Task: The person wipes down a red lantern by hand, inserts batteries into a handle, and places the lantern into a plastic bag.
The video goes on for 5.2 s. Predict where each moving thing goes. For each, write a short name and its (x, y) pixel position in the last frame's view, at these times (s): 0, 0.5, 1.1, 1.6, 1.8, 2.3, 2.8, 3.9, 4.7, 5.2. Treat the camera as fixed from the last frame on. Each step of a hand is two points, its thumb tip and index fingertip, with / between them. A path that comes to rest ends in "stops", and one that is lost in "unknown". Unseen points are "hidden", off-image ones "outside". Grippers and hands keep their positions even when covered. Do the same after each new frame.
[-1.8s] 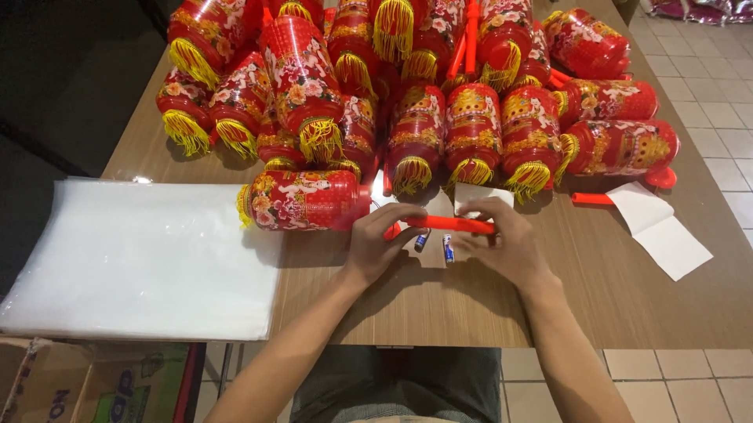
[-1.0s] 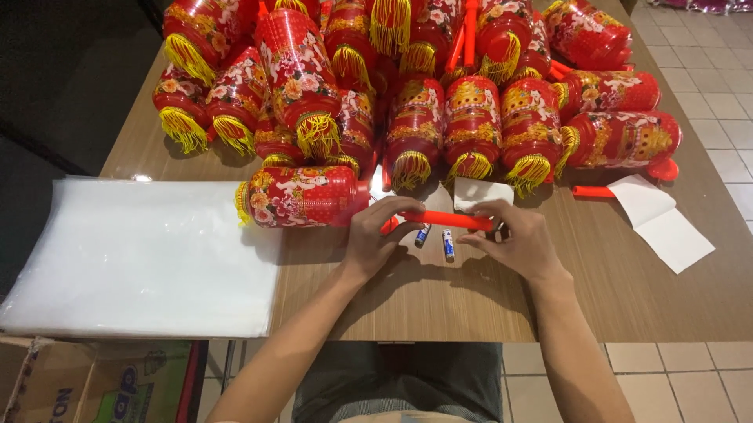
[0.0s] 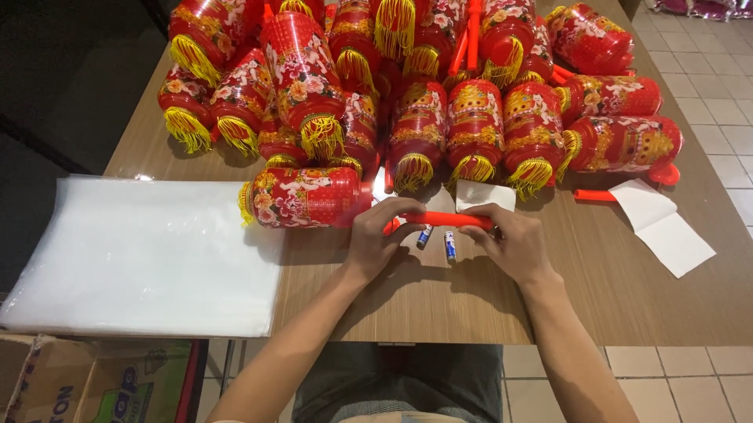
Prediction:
red lantern with yellow tassel: (307, 197) (307, 197) (314, 201) (369, 236) (372, 243) (368, 237) (368, 237) (312, 226) (306, 202) (327, 205)
red plastic lantern handle: (448, 220) (441, 224) (471, 194) (409, 243) (408, 244) (416, 257) stops
clear plastic bag: (151, 257) (151, 257) (151, 257) (151, 257) (151, 257) (151, 257) (197, 216) (132, 273) (225, 269) (277, 277)
left hand: (424, 225)/(424, 212) (427, 229)/(427, 218) (304, 232)/(318, 170) (365, 231)/(345, 220) (365, 230)/(341, 225) (304, 219)/(303, 199) (268, 234)/(273, 222) (193, 252)/(190, 238) (299, 248)/(221, 145) (333, 258)/(311, 149)
right hand: (466, 226)/(469, 213) (456, 229)/(457, 220) (496, 196)/(471, 198) (408, 260)/(421, 224) (405, 260)/(412, 237) (386, 262)/(386, 240) (294, 234)/(293, 220) (359, 244)/(326, 174) (346, 223)/(356, 175) (396, 263)/(417, 186)

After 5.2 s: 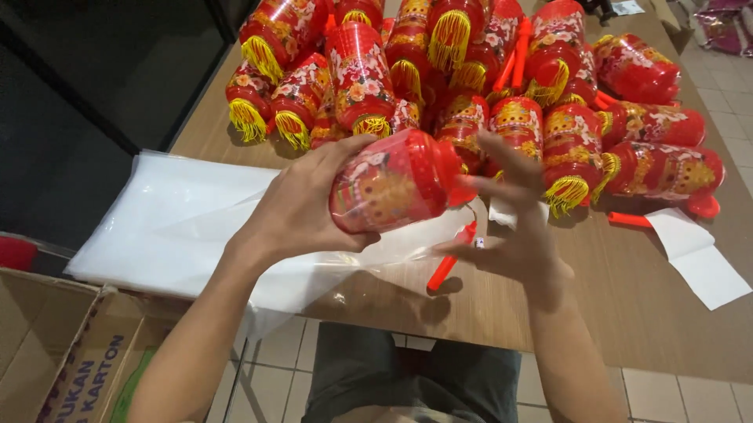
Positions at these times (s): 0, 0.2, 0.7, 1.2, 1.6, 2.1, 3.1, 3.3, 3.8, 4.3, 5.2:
red lantern with yellow tassel: (392, 183) (391, 185) (386, 185) (406, 155) (402, 146) (423, 166) (438, 216) (441, 221) (439, 231) (438, 235) (442, 239)
red plastic lantern handle: (451, 258) (451, 258) (529, 187) (497, 199) (449, 205) (443, 223) (470, 248) (468, 254) hidden hidden (471, 275)
clear plastic bag: (341, 241) (350, 244) (353, 249) (395, 249) (417, 239) (432, 223) (448, 215) (440, 213) (443, 204) (444, 206) (455, 204)
left hand: (379, 241)/(372, 140) (379, 243)/(368, 139) (379, 241)/(366, 140) (416, 223)/(373, 115) (431, 213)/(367, 124) (418, 205)/(373, 130) (432, 182)/(410, 132) (430, 172)/(419, 152) (420, 156)/(411, 131) (415, 153)/(422, 133) (394, 169)/(399, 163)
right hand: (436, 252)/(467, 180) (505, 217)/(473, 174) (555, 180)/(588, 147) (512, 191)/(544, 165) (503, 207)/(503, 155) (519, 160)/(511, 143) (523, 155)/(509, 142) (484, 171)/(482, 147) (486, 154)/(490, 148) (473, 168)/(484, 136) (493, 168)/(496, 191)

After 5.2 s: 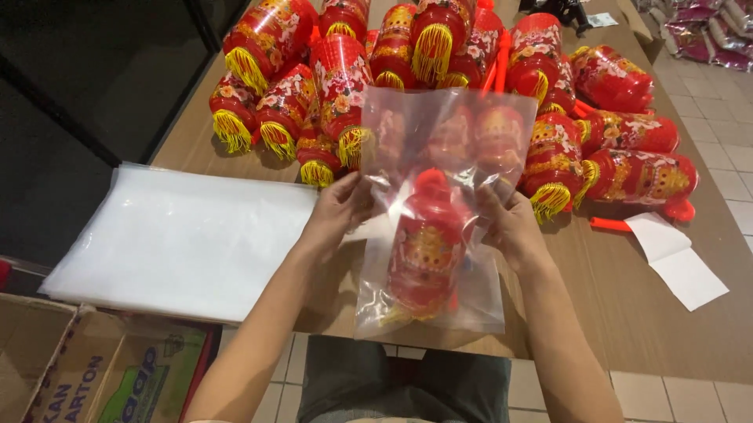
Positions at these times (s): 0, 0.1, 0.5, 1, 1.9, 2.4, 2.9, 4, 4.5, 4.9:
red lantern with yellow tassel: (426, 249) (428, 248) (428, 243) (423, 242) (418, 247) (428, 255) (428, 258) (425, 271) (429, 278) (429, 279)
red plastic lantern handle: (456, 282) (456, 281) (457, 277) (458, 270) (454, 278) (463, 286) (459, 293) (457, 309) stops
clear plastic bag: (437, 215) (438, 213) (441, 203) (439, 203) (420, 208) (438, 208) (440, 215) (436, 235) (441, 252) (438, 262)
left hand: (377, 179)/(382, 172) (376, 186)/(369, 174) (377, 202)/(366, 181) (376, 176)/(370, 179) (411, 242)/(374, 182) (391, 197)/(394, 181) (383, 184)/(391, 177) (391, 195)/(398, 174) (393, 204)/(409, 183) (380, 192)/(372, 200)
right hand: (474, 177)/(478, 199) (485, 178)/(487, 198) (491, 172)/(490, 194) (514, 172)/(484, 172) (457, 207)/(454, 196) (483, 194)/(480, 179) (483, 182)/(480, 176) (482, 205)/(477, 192) (495, 215)/(497, 205) (514, 225)/(530, 243)

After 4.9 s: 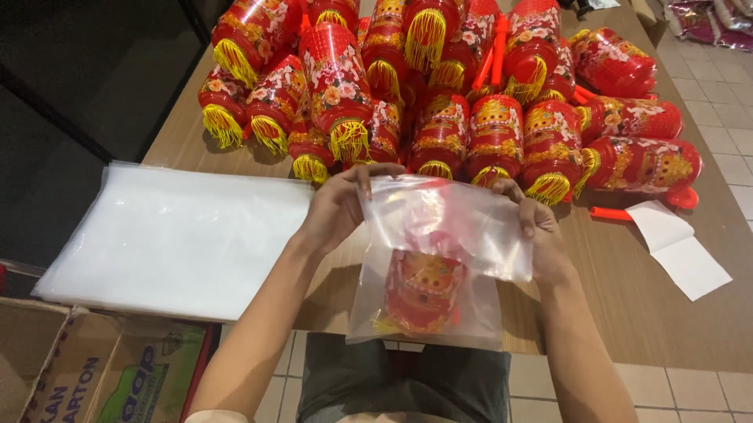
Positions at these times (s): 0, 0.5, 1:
left hand: (372, 188)/(363, 197) (384, 231)/(375, 183) (428, 263)/(461, 181)
right hand: (510, 218)/(527, 236) (474, 243)/(473, 237) (468, 232)/(470, 214)

